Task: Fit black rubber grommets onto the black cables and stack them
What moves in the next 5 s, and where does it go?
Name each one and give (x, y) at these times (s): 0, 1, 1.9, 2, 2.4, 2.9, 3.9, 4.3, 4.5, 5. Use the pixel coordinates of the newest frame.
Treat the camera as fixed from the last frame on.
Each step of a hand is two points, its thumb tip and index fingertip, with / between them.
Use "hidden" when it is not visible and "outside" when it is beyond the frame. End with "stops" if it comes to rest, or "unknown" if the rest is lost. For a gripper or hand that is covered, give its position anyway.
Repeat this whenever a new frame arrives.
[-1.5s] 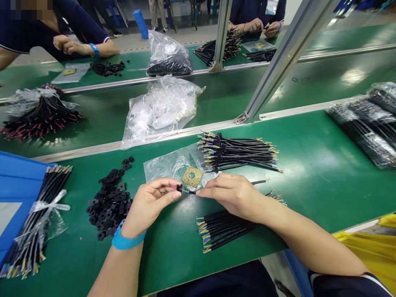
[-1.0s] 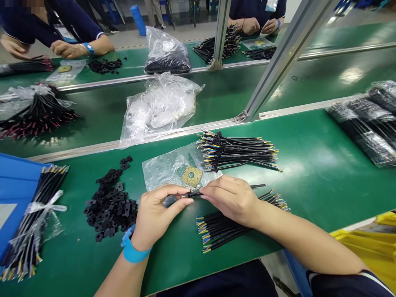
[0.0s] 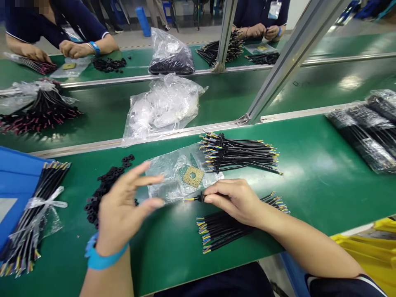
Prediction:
black cable with colored wire ends: (226, 197) (245, 149) hidden hidden hidden hidden hidden hidden hidden hidden
black rubber grommet: (202, 196) (228, 143) hidden hidden hidden hidden hidden hidden hidden hidden
black cable with colored wire ends: hidden hidden (231, 186) (233, 181) (239, 182) (228, 187) (226, 193) (223, 200) (222, 200) (238, 177)
black rubber grommet: hidden (134, 170) (139, 171) (140, 172) (151, 172) (175, 181) (193, 195) (200, 201) (200, 202) (215, 175)
left hand: (162, 193)/(152, 165) (137, 173)/(133, 169) (142, 173)/(137, 168) (142, 173)/(139, 169) (152, 176)/(149, 171) (177, 182)/(173, 178) (194, 198)/(193, 192) (202, 203)/(202, 200) (199, 207)/(199, 194) (118, 194)/(116, 193)
right hand: (207, 197)/(206, 197) (240, 147)/(229, 140) (213, 187)/(212, 187) (212, 182)/(210, 183) (215, 182)/(213, 184) (214, 185)/(200, 181) (209, 196)/(206, 191) (203, 203)/(203, 206) (202, 204)/(201, 207) (224, 178)/(217, 176)

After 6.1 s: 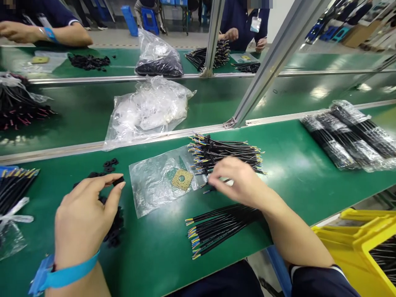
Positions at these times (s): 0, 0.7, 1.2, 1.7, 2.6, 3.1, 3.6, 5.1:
black cable with colored wire ends: hidden (222, 192) (227, 186) (214, 189) (216, 192) (217, 202) (219, 195) hidden
black rubber grommet: (119, 180) (126, 181) (139, 182) (160, 187) (177, 195) (186, 206) (195, 196) hidden
left hand: (120, 181)/(119, 177) (128, 182)/(124, 180) (140, 185)/(136, 181) (164, 188)/(160, 184) (179, 199)/(176, 191) (186, 208)/(186, 204) (169, 207)/(152, 170) (111, 214)/(113, 213)
right hand: (213, 179)/(211, 177) (202, 191)/(199, 191) (203, 185)/(200, 185) (198, 189)/(192, 185) (201, 196)/(193, 193) (192, 206)/(190, 208) (200, 199)/(197, 198) (206, 202)/(207, 203)

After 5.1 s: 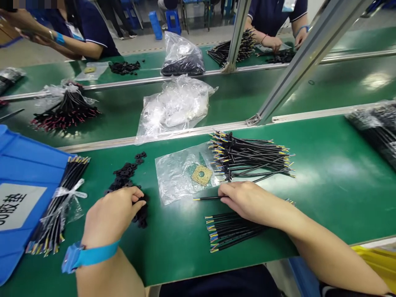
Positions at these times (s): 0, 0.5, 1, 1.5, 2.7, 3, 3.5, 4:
black cable with colored wire ends: (243, 199) (249, 186) (238, 188) (236, 193) (243, 194) (236, 198) (233, 203) (234, 205)
black rubber grommet: hidden (155, 177) (174, 177) (181, 182) (198, 194) (202, 198) (208, 203) (210, 204)
left hand: (141, 199)/(142, 198) (158, 180)/(156, 176) (178, 181)/(172, 175) (186, 185)/(179, 179) (202, 200)/(198, 191) (205, 203)/(203, 197) (211, 206)/(207, 201) (208, 208)/(206, 201)
right hand: (225, 199)/(226, 200) (229, 186)/(223, 189) (226, 185)/(211, 177) (226, 193)/(209, 188) (224, 202)/(213, 195) (217, 198)/(215, 199) (213, 205)/(212, 207) (216, 204)/(213, 206)

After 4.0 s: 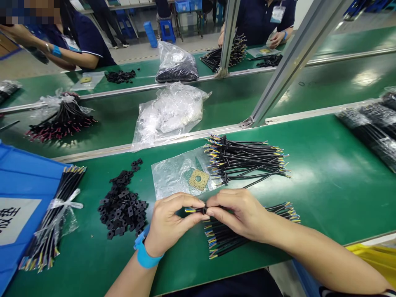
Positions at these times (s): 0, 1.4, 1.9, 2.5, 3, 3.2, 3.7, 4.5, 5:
black cable with colored wire ends: hidden (247, 215) (245, 198) (243, 198) (240, 196) (235, 198) (241, 200) (236, 211) (255, 176)
black rubber grommet: hidden (147, 217) (174, 197) (180, 195) (186, 194) (188, 194) (199, 199) (210, 212) (228, 180)
left hand: (204, 214)/(201, 207) (145, 226)/(147, 220) (175, 204)/(178, 203) (174, 210)/(185, 203) (184, 196)/(185, 186) (187, 197)/(188, 187) (198, 202)/(197, 193) (205, 214)/(207, 210) (143, 200)/(140, 189)
right hand: (211, 209)/(209, 211) (232, 219)/(231, 217) (223, 194)/(214, 190) (221, 191)/(215, 190) (225, 197)/(213, 192) (226, 200)/(213, 195) (226, 211)/(213, 202) (213, 212)/(211, 213) (230, 183)/(229, 182)

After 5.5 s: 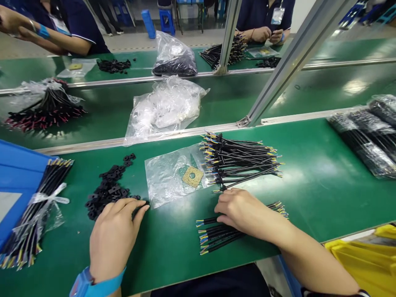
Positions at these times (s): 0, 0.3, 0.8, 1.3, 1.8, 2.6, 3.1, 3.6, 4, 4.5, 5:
black cable with colored wire ends: (238, 216) (237, 215) (232, 195) (234, 196) (225, 202) (227, 207) (224, 213) (248, 175) (248, 183) stops
black rubber grommet: (146, 204) (152, 202) (165, 189) (167, 185) (177, 189) (194, 208) (201, 214) (222, 180) (222, 188) stops
black cable with colored wire ends: hidden hidden hidden hidden hidden hidden hidden (231, 216) (231, 216) (227, 201) (231, 196)
black rubber grommet: (131, 226) (131, 226) (131, 226) (131, 226) (131, 226) (131, 226) (131, 226) (131, 226) (128, 228) (158, 203) (167, 192)
left hand: (148, 206)/(144, 203) (152, 207)/(151, 200) (170, 191)/(163, 181) (169, 189)/(167, 179) (179, 190)/(177, 186) (193, 210)/(194, 205) (201, 215)/(202, 212) (119, 209)/(113, 196) (129, 231)/(124, 224) (157, 211)/(157, 206) (170, 194)/(164, 186)
right hand: (219, 217)/(223, 217) (217, 216)/(220, 218) (212, 188)/(205, 186) (213, 189)/(205, 181) (214, 199)/(199, 193) (206, 209)/(204, 207) (203, 215)/(203, 217) (230, 182)/(222, 178) (224, 198)/(226, 198) (212, 202)/(212, 205) (210, 191)/(204, 187)

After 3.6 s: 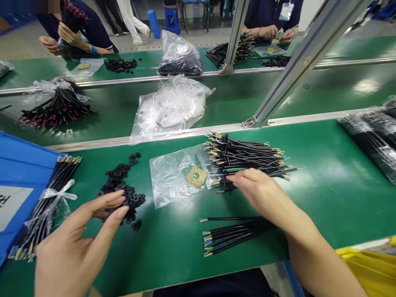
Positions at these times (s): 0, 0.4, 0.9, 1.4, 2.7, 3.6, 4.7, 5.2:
black cable with colored wire ends: (238, 219) (238, 219) (233, 202) (237, 197) (233, 203) (236, 203) (229, 219) (255, 178)
black rubber grommet: (136, 224) (134, 225) (165, 202) (173, 191) (184, 199) (186, 203) (205, 222) (226, 178)
left hand: (127, 207)/(121, 193) (136, 228)/(131, 221) (163, 210)/(163, 205) (176, 193)/(170, 185) (186, 202)/(191, 188) (193, 207)/(196, 193) (215, 230)/(210, 218) (134, 188)/(131, 185)
right hand: (237, 183)/(228, 179) (230, 199)/(232, 199) (218, 203)/(218, 206) (215, 191)/(209, 188) (224, 208)/(207, 196) (224, 214)/(207, 202) (208, 220)/(208, 230) (236, 184)/(229, 179)

